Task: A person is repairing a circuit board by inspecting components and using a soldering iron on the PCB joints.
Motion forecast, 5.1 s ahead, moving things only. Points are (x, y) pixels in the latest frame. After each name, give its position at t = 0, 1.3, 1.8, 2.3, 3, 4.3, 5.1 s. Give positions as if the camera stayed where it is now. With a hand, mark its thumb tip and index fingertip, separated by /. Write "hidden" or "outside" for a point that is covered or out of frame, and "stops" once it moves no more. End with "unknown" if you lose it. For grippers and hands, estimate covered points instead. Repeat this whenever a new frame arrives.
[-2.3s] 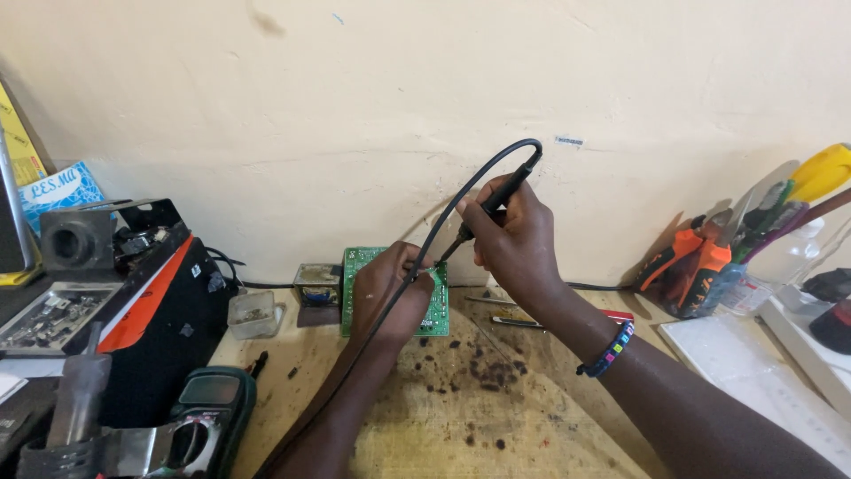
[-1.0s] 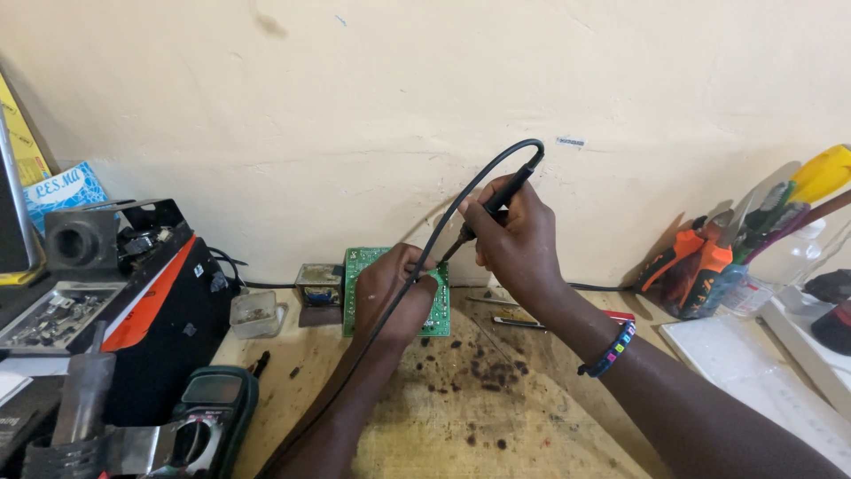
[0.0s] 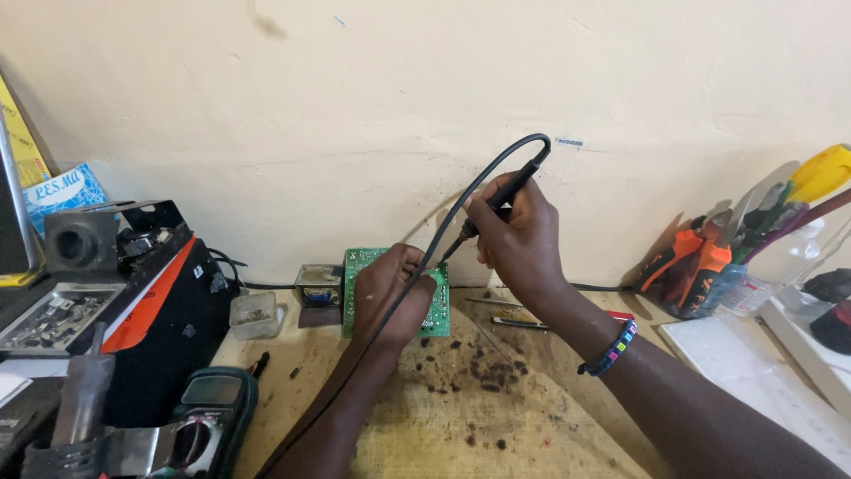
black soldering iron: (499, 198) (495, 201) (495, 201) (495, 200) (496, 200) (504, 203) (526, 236)
left hand: (418, 280)/(428, 268) (420, 278)/(429, 266) (421, 278)/(430, 267) (420, 277)/(428, 265) (418, 278)/(428, 263) (406, 262)/(414, 247) (396, 252)/(406, 250)
right hand: (474, 202)/(480, 201) (461, 198)/(481, 206) (462, 198)/(481, 206) (463, 198)/(482, 205) (463, 198)/(481, 205) (472, 199)/(484, 195) (513, 229)/(512, 232)

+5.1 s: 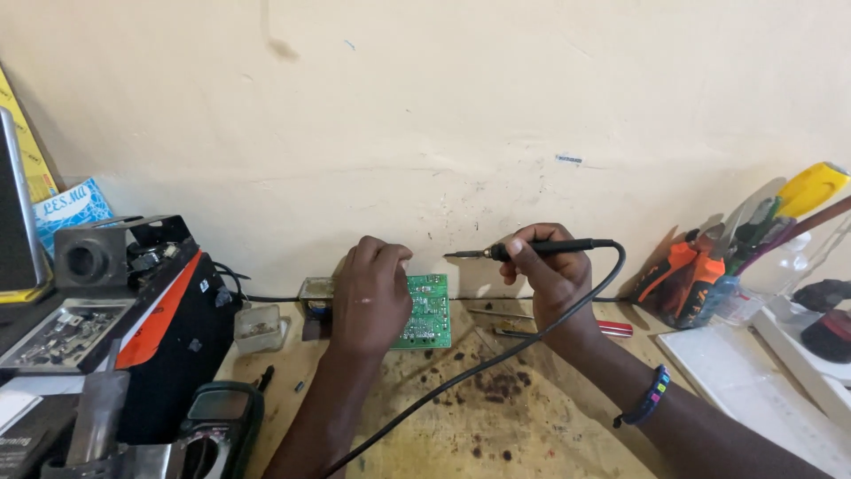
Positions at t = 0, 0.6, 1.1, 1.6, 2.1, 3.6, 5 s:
black soldering iron: (527, 247) (525, 265) (536, 259) (514, 271) (516, 274) stops
green circuit board: (402, 310) (398, 314) (426, 329) (425, 328) (429, 332) stops
left hand: (398, 263)/(407, 262) (404, 279)/(404, 283) (402, 280)/(399, 292) (402, 279)/(413, 284) (410, 284)/(416, 281) (417, 285)/(423, 281) (416, 286)/(424, 283)
right hand: (514, 241)/(512, 244) (494, 267)/(512, 257) (504, 253)/(522, 250) (481, 265)/(482, 262) (489, 270)/(486, 268) stops

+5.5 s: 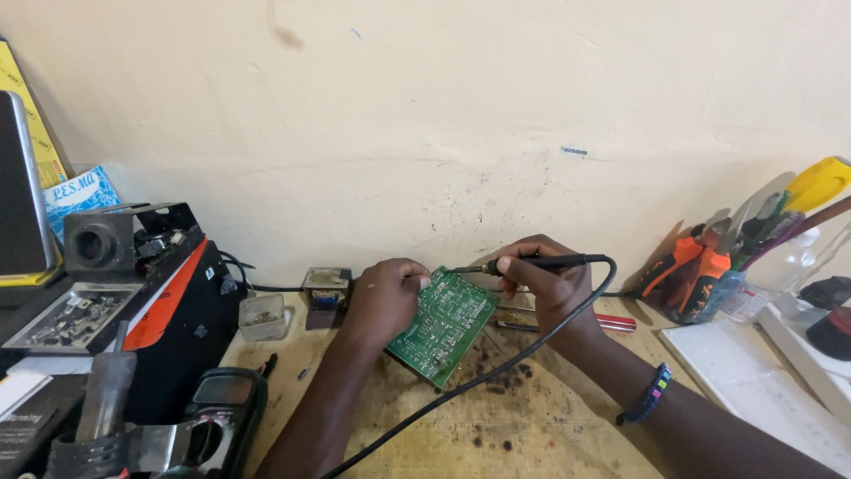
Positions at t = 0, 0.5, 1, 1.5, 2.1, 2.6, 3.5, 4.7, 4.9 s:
short piece of solder wire: hidden hidden hidden hidden hidden hidden (405, 265) (422, 274) (422, 274)
left hand: (423, 275)/(430, 272) (423, 277)/(430, 275) (425, 277)/(432, 274) (425, 277)/(431, 275) (426, 276)/(434, 273) (423, 278)/(429, 271) (416, 269)/(415, 257) (432, 275)/(434, 274) (434, 273)/(434, 276)

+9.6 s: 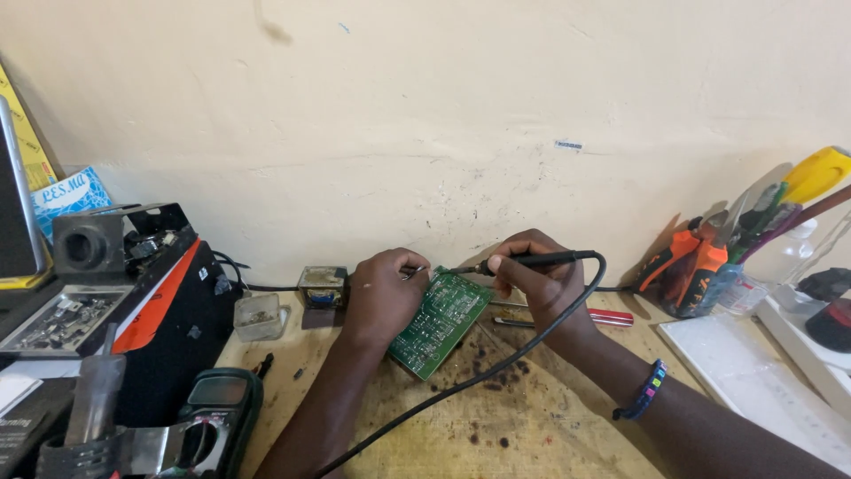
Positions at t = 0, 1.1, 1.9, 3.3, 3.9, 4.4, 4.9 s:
black soldering iron: (520, 261) (516, 265) (516, 265) (522, 260) (493, 188) outside (21, 278)
green circuit board: (433, 319) (433, 319) (433, 319) (434, 318) (404, 330) (382, 309) (382, 309)
left hand: (424, 270)/(429, 265) (426, 269)/(431, 264) (427, 271)/(431, 268) (423, 267)/(429, 263) (420, 264)/(426, 263) (413, 259)/(406, 252) (436, 275)/(434, 274)
right hand: (489, 260)/(491, 261) (484, 262)/(485, 260) (485, 262)/(487, 262) (490, 256)/(492, 256) (448, 178)/(461, 187) outside (31, 268)/(36, 244)

